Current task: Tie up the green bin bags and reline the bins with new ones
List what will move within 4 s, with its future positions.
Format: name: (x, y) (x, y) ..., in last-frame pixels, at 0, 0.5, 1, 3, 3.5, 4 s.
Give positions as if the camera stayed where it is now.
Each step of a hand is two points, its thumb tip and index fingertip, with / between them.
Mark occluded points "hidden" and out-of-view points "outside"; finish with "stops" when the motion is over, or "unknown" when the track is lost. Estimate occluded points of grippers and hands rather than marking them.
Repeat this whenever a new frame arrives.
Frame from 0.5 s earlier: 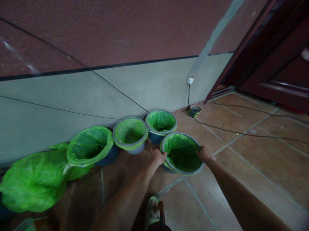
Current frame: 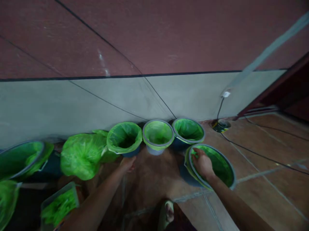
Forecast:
small blue bin with green liner: (126, 139) (125, 139) (125, 144) (124, 194) (126, 192) (126, 192)
grey plastic bin ring: (158, 133) (158, 133) (157, 129) (128, 188) stops
left hand: (135, 157)/(135, 161) (120, 147)/(122, 150) (121, 154)/(122, 154) (108, 175)/(110, 180) (103, 179)/(104, 181) (103, 181)/(106, 179)

